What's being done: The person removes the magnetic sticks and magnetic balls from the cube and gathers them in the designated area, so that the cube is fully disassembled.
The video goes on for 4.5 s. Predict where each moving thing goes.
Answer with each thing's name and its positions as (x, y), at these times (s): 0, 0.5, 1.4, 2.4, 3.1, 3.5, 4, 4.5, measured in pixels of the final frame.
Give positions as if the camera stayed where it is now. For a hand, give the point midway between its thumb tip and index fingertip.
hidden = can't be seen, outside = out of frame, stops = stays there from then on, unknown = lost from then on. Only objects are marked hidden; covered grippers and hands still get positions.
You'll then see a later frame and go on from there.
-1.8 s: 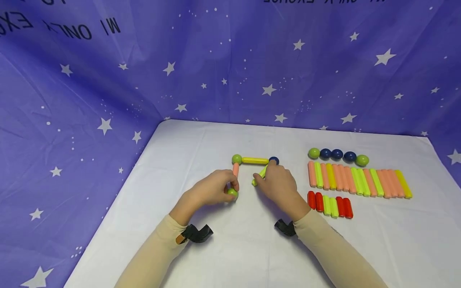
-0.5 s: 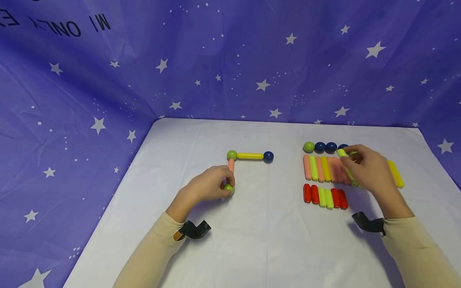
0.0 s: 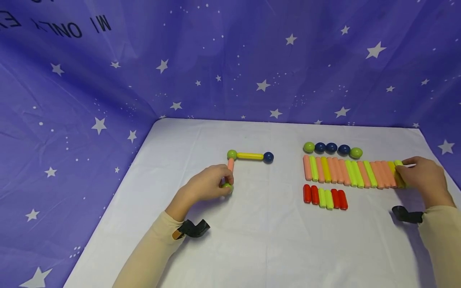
dark blue magnetic ball: (269, 158) (269, 158) (267, 163) (358, 137) (364, 148) stops
left hand: (229, 188) (229, 152) (235, 161) stops

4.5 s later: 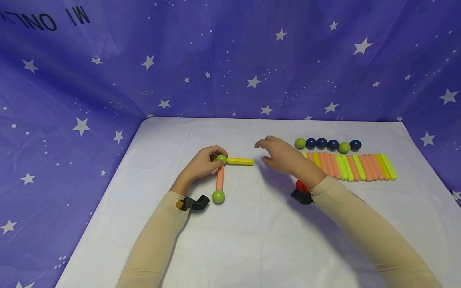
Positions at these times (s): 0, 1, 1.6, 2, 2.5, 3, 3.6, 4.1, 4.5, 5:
yellow magnetic stick: (240, 162) (254, 169) (346, 151) (394, 157) (394, 164) (398, 166) stops
green magnetic ball: (221, 160) (222, 159) (222, 159) (223, 160) (225, 161) (241, 167) (266, 193) (311, 152) (372, 133) (370, 140)
green magnetic ball: (218, 197) (218, 197) (218, 197) (218, 197) (220, 197) (217, 198) (226, 206) (227, 200) hidden hidden
pink magnetic stick: (220, 178) (220, 178) (220, 178) (220, 178) (223, 179) (231, 181) (248, 192) (246, 184) (248, 178) (247, 176)
left hand: (224, 159) (223, 159) (224, 159) (225, 160) (222, 158) (231, 181) (247, 195) (243, 187) (243, 183) (243, 181)
right hand: (259, 153) (253, 168) (346, 147) (398, 153) (404, 161) (342, 144) (260, 196) (306, 152) (367, 130) (369, 138)

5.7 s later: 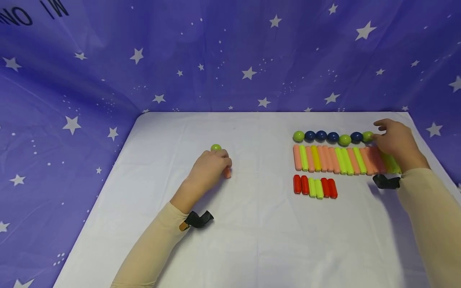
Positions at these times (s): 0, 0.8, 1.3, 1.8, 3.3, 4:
green magnetic ball: (216, 149) (246, 164) (253, 181) (302, 165) (380, 134) (379, 136)
pink magnetic stick: (228, 173) (232, 170) (231, 170) (233, 170) (234, 169) (257, 161)
left hand: (226, 169) (229, 173) (229, 174) (231, 174) (228, 176) (254, 166)
right hand: (376, 129) (283, 158) (251, 184) (299, 166) (382, 132) (380, 129)

